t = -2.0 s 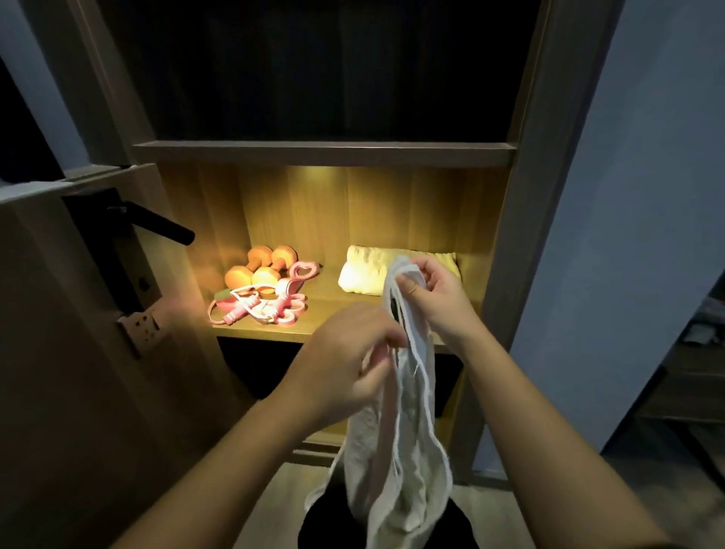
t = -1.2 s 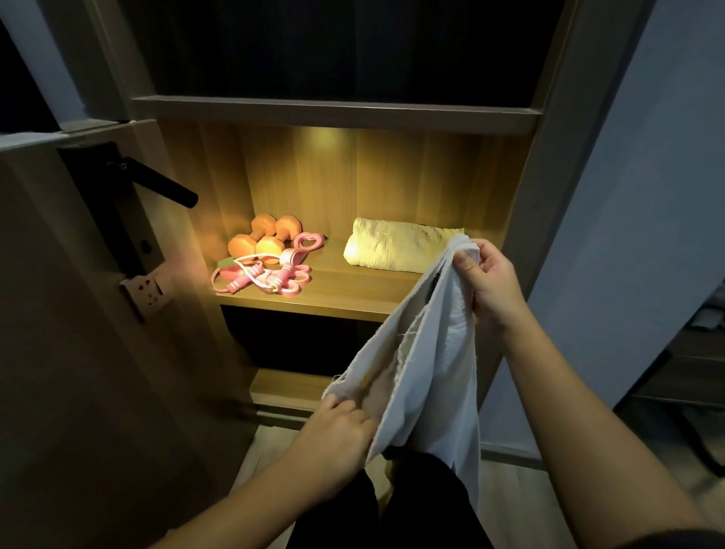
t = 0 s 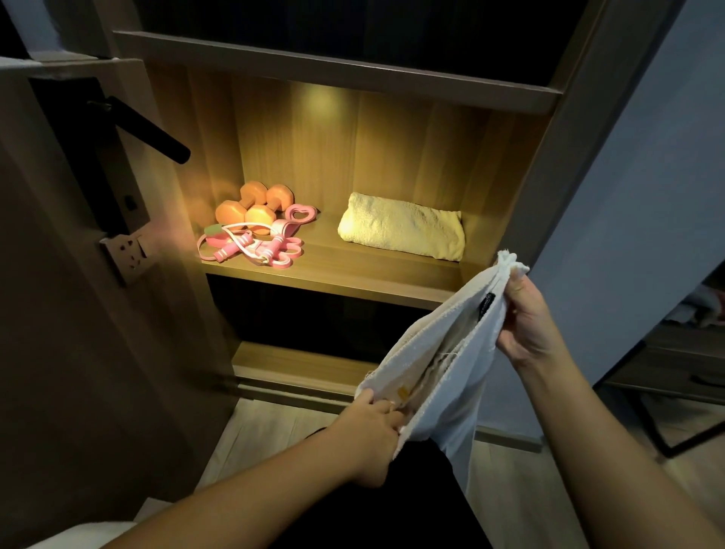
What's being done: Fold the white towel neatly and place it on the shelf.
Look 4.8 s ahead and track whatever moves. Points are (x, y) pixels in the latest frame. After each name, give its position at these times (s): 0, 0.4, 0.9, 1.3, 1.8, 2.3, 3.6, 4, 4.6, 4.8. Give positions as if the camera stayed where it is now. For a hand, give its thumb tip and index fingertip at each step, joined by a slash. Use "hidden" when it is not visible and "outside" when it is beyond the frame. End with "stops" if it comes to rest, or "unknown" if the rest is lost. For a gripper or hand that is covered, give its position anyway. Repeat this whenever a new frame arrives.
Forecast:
white towel: (444, 368) (444, 363) (397, 337) (399, 334) (391, 305) (396, 264) (380, 302) (372, 287) (490, 279) (495, 419)
left hand: (394, 456)/(401, 419) (364, 392)/(354, 379) (321, 292)/(315, 297) (303, 302)/(306, 284) (305, 209)/(305, 196) (327, 96)/(316, 101) (301, 150)/(295, 150) (294, 110)/(288, 111) unknown
right hand: (510, 265)/(488, 265) (519, 275)/(508, 275) (516, 264)/(509, 266) (510, 264)/(509, 267) (507, 191)/(501, 195) (519, 135)/(516, 140) (475, 216)/(477, 237) (503, 162)/(502, 169) unknown

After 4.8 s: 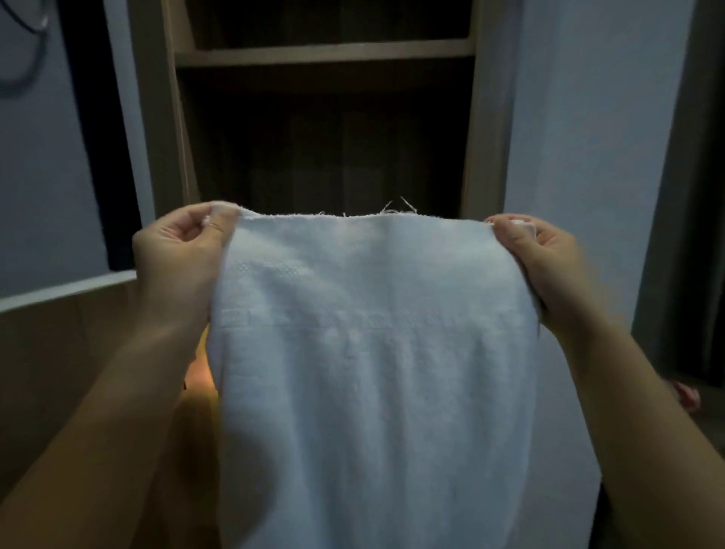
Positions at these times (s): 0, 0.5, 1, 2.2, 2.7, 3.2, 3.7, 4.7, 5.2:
white towel: (374, 391) outside outside outside outside (370, 363) (374, 394) outside outside
left hand: (233, 203)/(239, 205) (284, 494)/(282, 509) (304, 532)/outside outside outside (304, 360)/(307, 344) (301, 330)/(296, 318) outside (283, 500)/(292, 495)
right hand: (495, 217)/(485, 225) (441, 509)/(451, 528) (432, 528)/outside (438, 541)/(445, 541) outside/(434, 548) (431, 352)/(437, 335) (437, 329)/(447, 321) outside (454, 501)/(441, 495)

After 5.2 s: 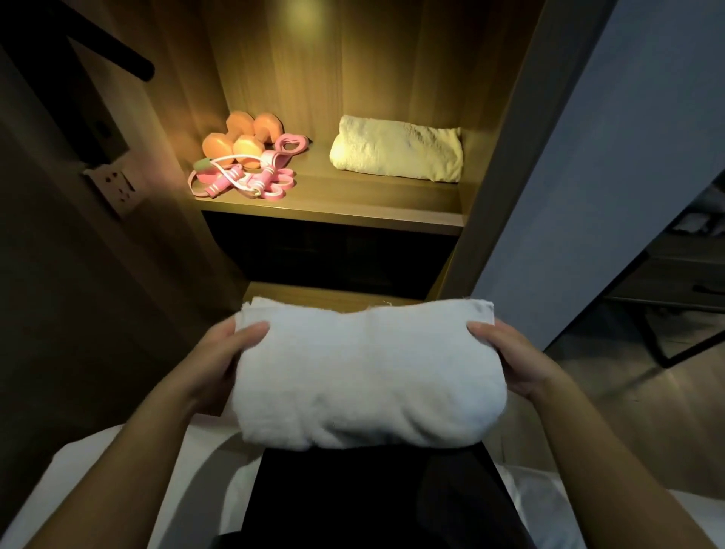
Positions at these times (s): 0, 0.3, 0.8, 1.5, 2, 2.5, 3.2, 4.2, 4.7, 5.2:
white towel: (369, 374) (376, 264) (374, 260) (368, 371) (373, 449) (380, 439) (349, 415) (380, 432) (375, 431) (373, 430)
left hand: (266, 325)/(278, 317) (253, 208)/(258, 176) (269, 142)/(275, 149) (282, 418)/(281, 402) (299, 438)/(296, 431) (374, 389)/(363, 350) (304, 317)/(309, 336) (338, 340)/(333, 320) (336, 419)/(346, 378) outside/(349, 480)
right hand: (466, 326)/(449, 316) (502, 219)/(499, 193) (480, 166)/(476, 166) (474, 413)/(468, 392) (423, 398)/(443, 399) (386, 373)/(398, 340) (319, 303)/(325, 320) (419, 341)/(428, 326) (409, 402)/(402, 364) outside/(378, 457)

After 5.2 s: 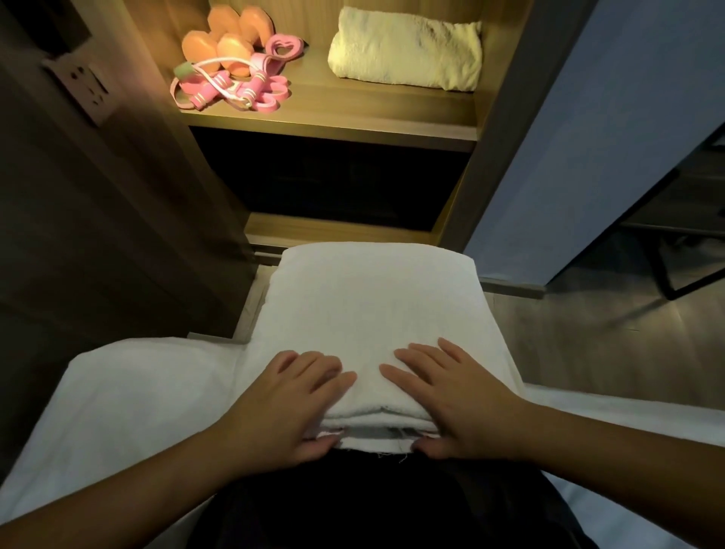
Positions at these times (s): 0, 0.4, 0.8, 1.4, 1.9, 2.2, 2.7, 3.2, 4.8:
white towel: (374, 340) (374, 343) (369, 324) (374, 296) (377, 298) (375, 288) (371, 294) (377, 292) (400, 15)
left hand: (344, 443)/(351, 383) (313, 459)/(339, 390) (314, 373)/(325, 366) (330, 240)/(323, 246) (334, 235)/(335, 236) (364, 256)/(368, 259) (339, 261)/(324, 238) (297, 259)/(304, 289) unknown
right hand: (403, 440)/(379, 363) (410, 445)/(375, 362) (424, 378)/(409, 353) (418, 256)/(424, 258) (420, 246)/(420, 248) (420, 236)/(419, 236) (401, 271)/(418, 250) (459, 275)/(455, 304) outside

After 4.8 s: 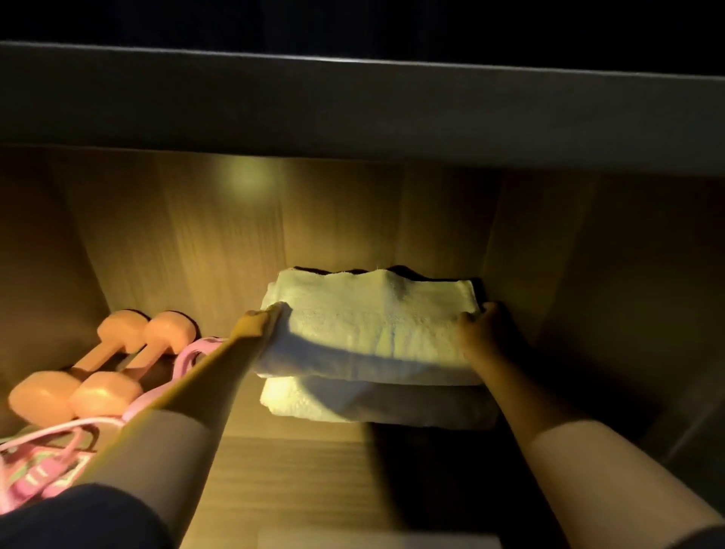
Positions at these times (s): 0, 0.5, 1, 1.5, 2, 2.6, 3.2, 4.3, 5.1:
white towel: (368, 328) (369, 334) (374, 333) (377, 337) (376, 329) (378, 486) (380, 459) outside (378, 480)
right hand: (467, 315)/(486, 307) (398, 384)/(396, 307) (393, 351)/(405, 328) (391, 332)/(402, 299) (432, 360)/(432, 341) outside/(463, 537) (475, 532)/(414, 441) (480, 491)/(498, 499) (399, 484)/(407, 431)

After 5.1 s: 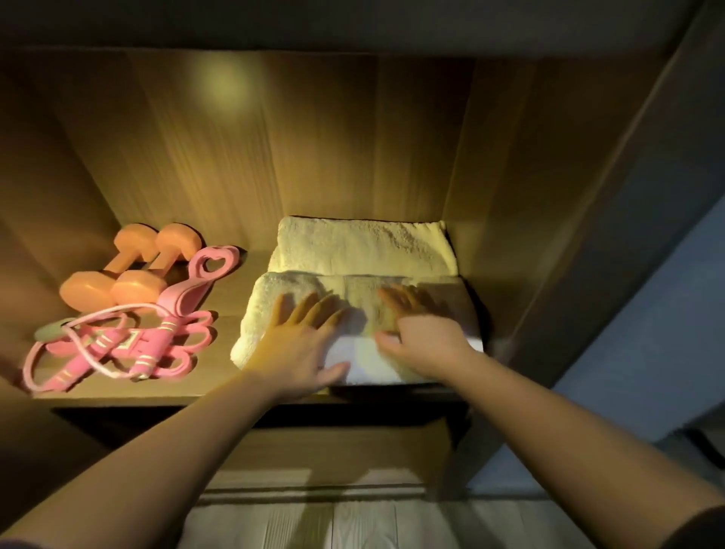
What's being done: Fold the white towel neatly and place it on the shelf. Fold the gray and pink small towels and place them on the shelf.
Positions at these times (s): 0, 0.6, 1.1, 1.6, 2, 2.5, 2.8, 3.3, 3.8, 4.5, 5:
white towel: (360, 328) (361, 319) (360, 321) (359, 326) (363, 311) (363, 311) (363, 311) (363, 311) (363, 311) hidden hidden
left hand: (349, 361)/(346, 309) (353, 322)/(339, 283) (363, 294)/(355, 264) (333, 325)/(319, 283) (318, 411)/(298, 359) (293, 339)/(267, 281) (403, 270)/(307, 233) outside outside outside outside
right hand: (375, 330)/(383, 300) (380, 332)/(394, 305) (375, 292)/(381, 266) (378, 316)/(388, 285) (352, 397)/(350, 341) (339, 307)/(324, 246) (483, 233)/(399, 150) outside outside outside outside

